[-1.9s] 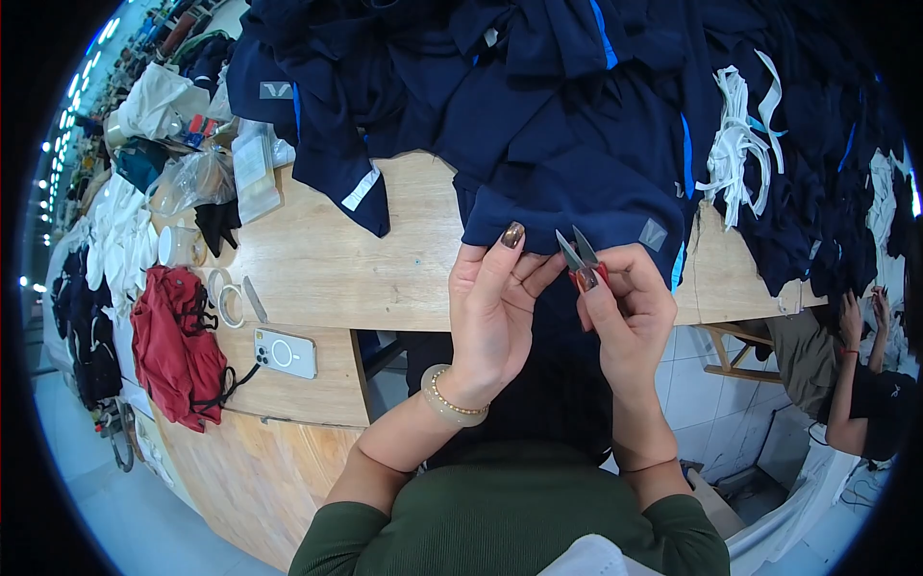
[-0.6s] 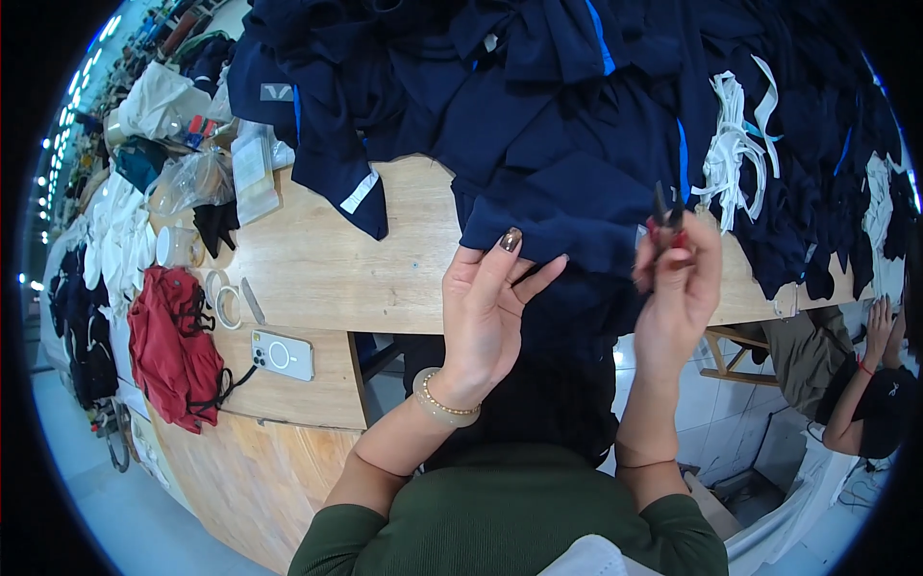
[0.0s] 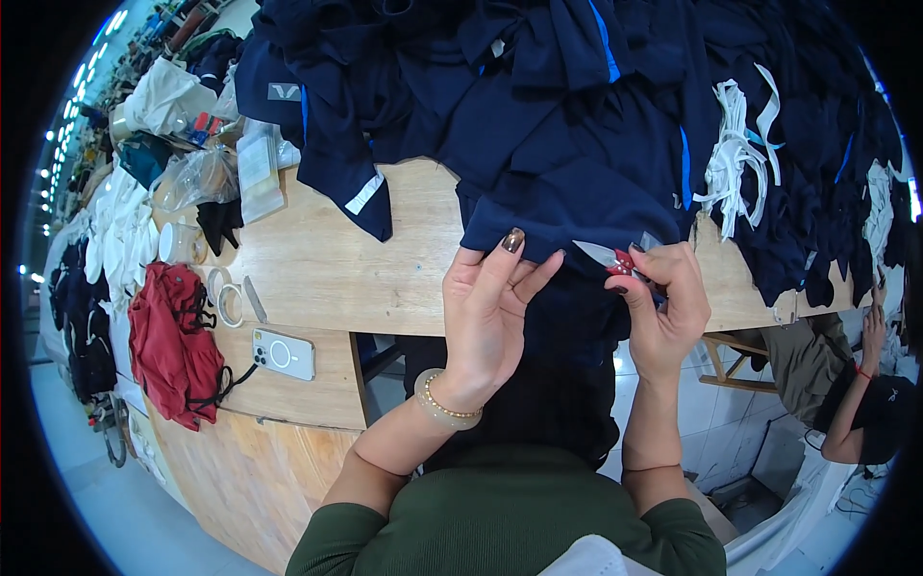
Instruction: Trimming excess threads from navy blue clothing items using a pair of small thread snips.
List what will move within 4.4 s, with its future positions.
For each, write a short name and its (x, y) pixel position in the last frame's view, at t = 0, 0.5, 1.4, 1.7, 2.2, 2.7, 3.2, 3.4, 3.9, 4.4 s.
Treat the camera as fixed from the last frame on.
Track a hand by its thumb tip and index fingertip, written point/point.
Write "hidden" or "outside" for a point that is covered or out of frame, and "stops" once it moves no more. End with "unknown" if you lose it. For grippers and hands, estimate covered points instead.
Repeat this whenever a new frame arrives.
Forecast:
red-handled thread snips: (619, 264) (602, 256) (620, 270) (605, 270) (606, 266) (654, 224) (693, 188) (668, 178) (643, 230) (625, 236)
left hand: (507, 244)/(517, 232) (513, 241)/(521, 238) (509, 236)/(523, 229) (511, 239)/(520, 229) (514, 237)/(524, 230) (511, 259)/(528, 234) (557, 230)/(565, 222) (541, 225)/(567, 236) (530, 218)/(556, 221) (527, 217)/(561, 212)
right hand: (600, 282)/(633, 263) (584, 278)/(619, 252) (594, 284)/(632, 266) (575, 283)/(618, 271) (584, 273)/(626, 264) (627, 228)/(626, 228) (665, 189)/(648, 190) (645, 183)/(630, 189) (637, 236)/(647, 222) (612, 249)/(638, 229)

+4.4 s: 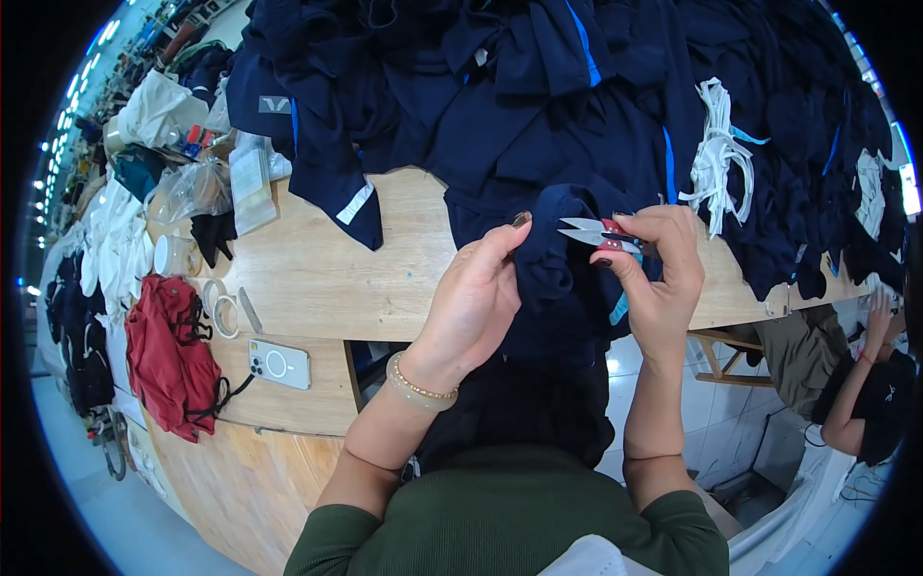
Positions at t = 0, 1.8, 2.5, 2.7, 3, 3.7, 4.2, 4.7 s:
red-handled thread snips: (609, 236) (621, 314) (706, 257) (699, 249) (725, 256) hidden hidden (819, 148)
navy garment with light blue stripes: (555, 276) (551, 268) (550, 258) (543, 257) (549, 258) (507, 240) (498, 259) (509, 287)
left hand: (511, 222)/(545, 216) (462, 193)/(486, 184) (392, 192)/(420, 181) (392, 193)/(425, 183) (422, 203)/(429, 188) (291, 220)/(289, 205) (481, 354)/(476, 351) (252, 240)/(265, 228)
right hand: (596, 250)/(622, 229) (593, 318)/(621, 296) (693, 251)/(671, 221) (676, 260)/(668, 226) (687, 250)/(694, 227) (661, 232)/(656, 228) (619, 310)/(628, 303) (792, 133)/(788, 131)

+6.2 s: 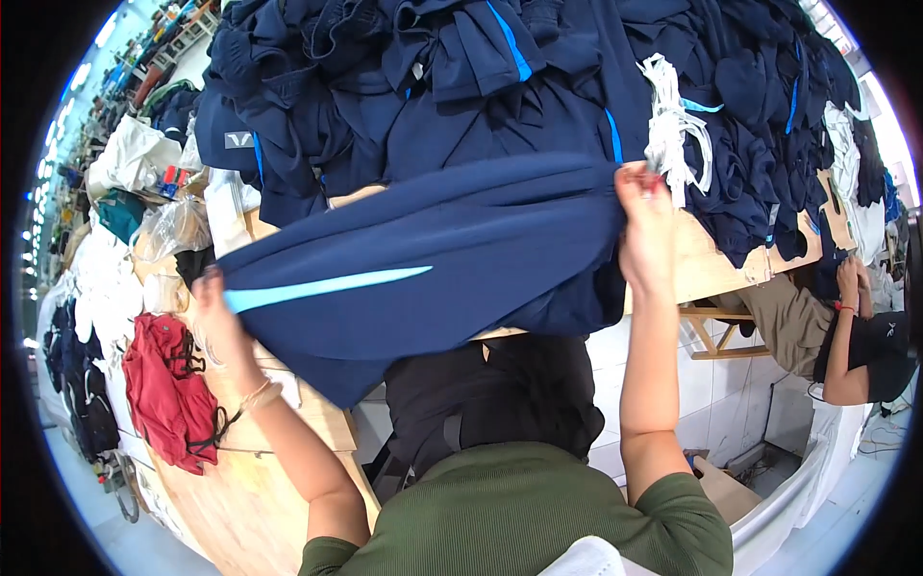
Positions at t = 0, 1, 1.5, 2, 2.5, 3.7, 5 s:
red-handled thread snips: (652, 176) (586, 198) (584, 194) (605, 171) (554, 196) (633, 196) (505, 187)
navy garment with light blue stripes: (447, 259) (490, 281) (498, 277) (497, 268) (499, 269) (477, 269) (475, 272)
left hand: (209, 277)/(212, 270) (514, 224)/(516, 203) (498, 211)/(500, 200) (488, 204)/(494, 197) (488, 202)/(491, 194) (420, 239)/(424, 224) (458, 192)/(460, 194)
right hand: (628, 172)/(623, 175) (564, 190)/(558, 185) (560, 192)/(554, 184) (598, 180)/(600, 187) (560, 206)/(567, 188) (615, 199)/(612, 198) (515, 192)/(521, 178)

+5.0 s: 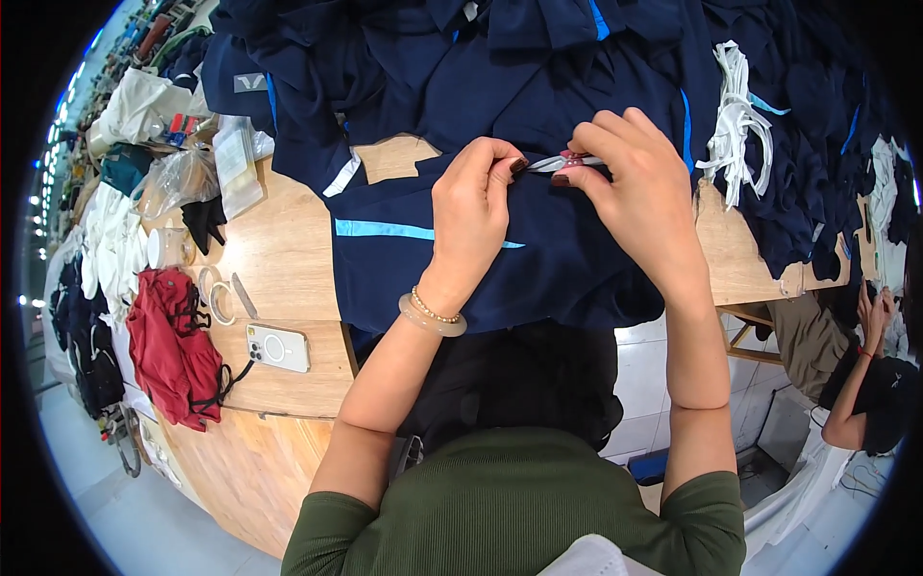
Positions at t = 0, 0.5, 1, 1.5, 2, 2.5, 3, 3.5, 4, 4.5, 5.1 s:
red-handled thread snips: (567, 161) (551, 161) (557, 159) (552, 163) (556, 152) (711, 205) (687, 190) (620, 164) (732, 156) (763, 156) (675, 272)
navy garment with light blue stripes: (519, 252) (521, 255) (519, 254) (517, 253) (515, 251) (499, 249) (492, 249) (520, 245) (563, 236) (559, 218) (560, 236)
right hand: (577, 169)/(587, 155) (568, 163)/(567, 149) (571, 163)/(574, 148) (566, 164)/(565, 149) (568, 162)/(572, 143) (688, 202)/(682, 206) (649, 176)/(645, 164) (565, 158)/(569, 145) (689, 148)/(689, 137) (729, 145)/(726, 140) (669, 271)/(660, 251)

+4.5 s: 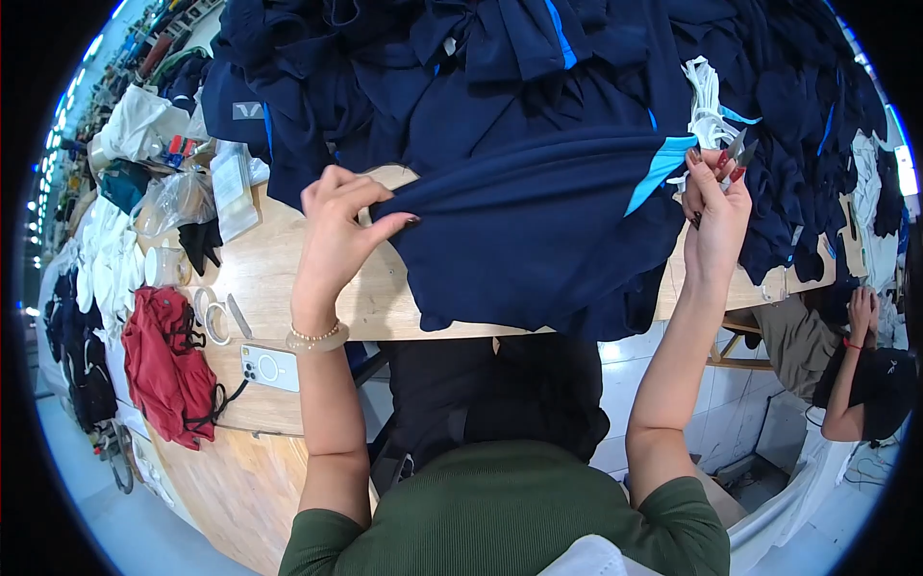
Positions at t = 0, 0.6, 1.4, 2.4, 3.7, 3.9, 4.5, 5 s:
red-handled thread snips: (730, 164) (652, 284) (545, 284) (548, 242) (571, 255) (593, 221) (617, 161) (609, 202)
navy garment with light blue stripes: (534, 238) (539, 255) (523, 231) (517, 258) (521, 241) (529, 250) (534, 257) (534, 258)
left hand: (407, 221)/(392, 207) (407, 264)/(416, 244) (456, 258)/(470, 251) (439, 243)/(452, 236) (451, 241)/(463, 221) (482, 255)/(475, 235) (464, 232)/(495, 231) (483, 239)/(503, 234)
right hand: (696, 157)/(693, 153) (647, 283)/(635, 265) (528, 255)/(523, 242) (530, 264)/(569, 240) (511, 274)/(536, 228) (562, 218)/(552, 216) (581, 174)/(570, 171) (572, 205)/(566, 180)

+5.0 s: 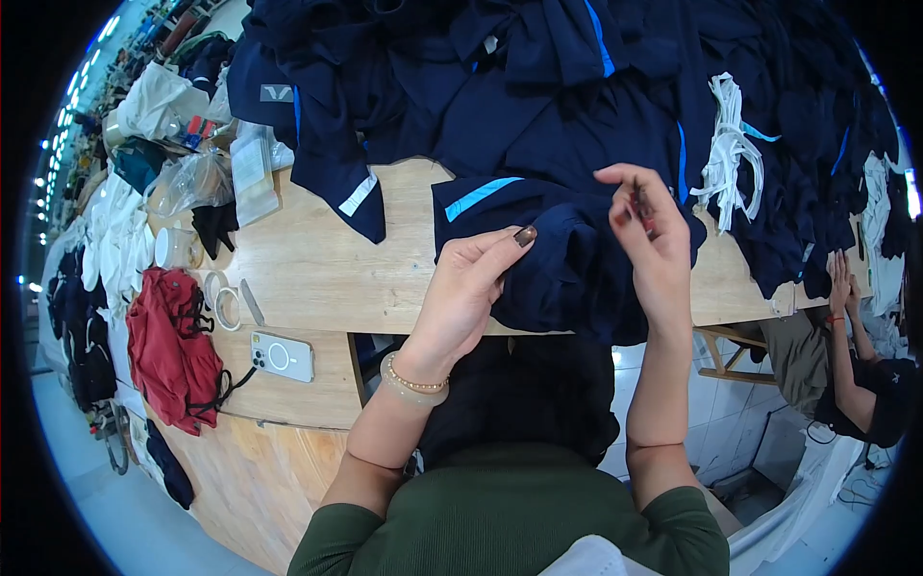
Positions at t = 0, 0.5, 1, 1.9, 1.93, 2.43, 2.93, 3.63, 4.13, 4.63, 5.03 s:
red-handled thread snips: (643, 210) (604, 235) (636, 201) (594, 240) (593, 240) hidden hidden (713, 269) (699, 286) (766, 260) (772, 261)
navy garment with light blue stripes: (567, 259) (565, 265) (567, 258) (564, 265) (566, 266) (561, 254) (548, 259) (566, 254) (531, 257) (587, 263) (591, 261)
left hand: (519, 238)/(538, 234) (528, 235)/(546, 234) (514, 225)/(534, 222) (505, 221)/(523, 212) (507, 222)/(523, 212) (406, 215)/(422, 205) (397, 219)/(420, 211) (400, 213)/(406, 192) (647, 254)/(667, 222) (463, 264)/(468, 266) (486, 297)/(480, 306)
right hand: (608, 211)/(603, 186) (598, 253)/(613, 215) (619, 220)/(638, 190) (581, 254)/(610, 229) (582, 253)/(610, 228) (647, 292)/(654, 301) (626, 295)/(633, 284) (686, 263)/(686, 240) (673, 271)/(670, 232) (752, 233)/(745, 251) (762, 231)/(753, 249)

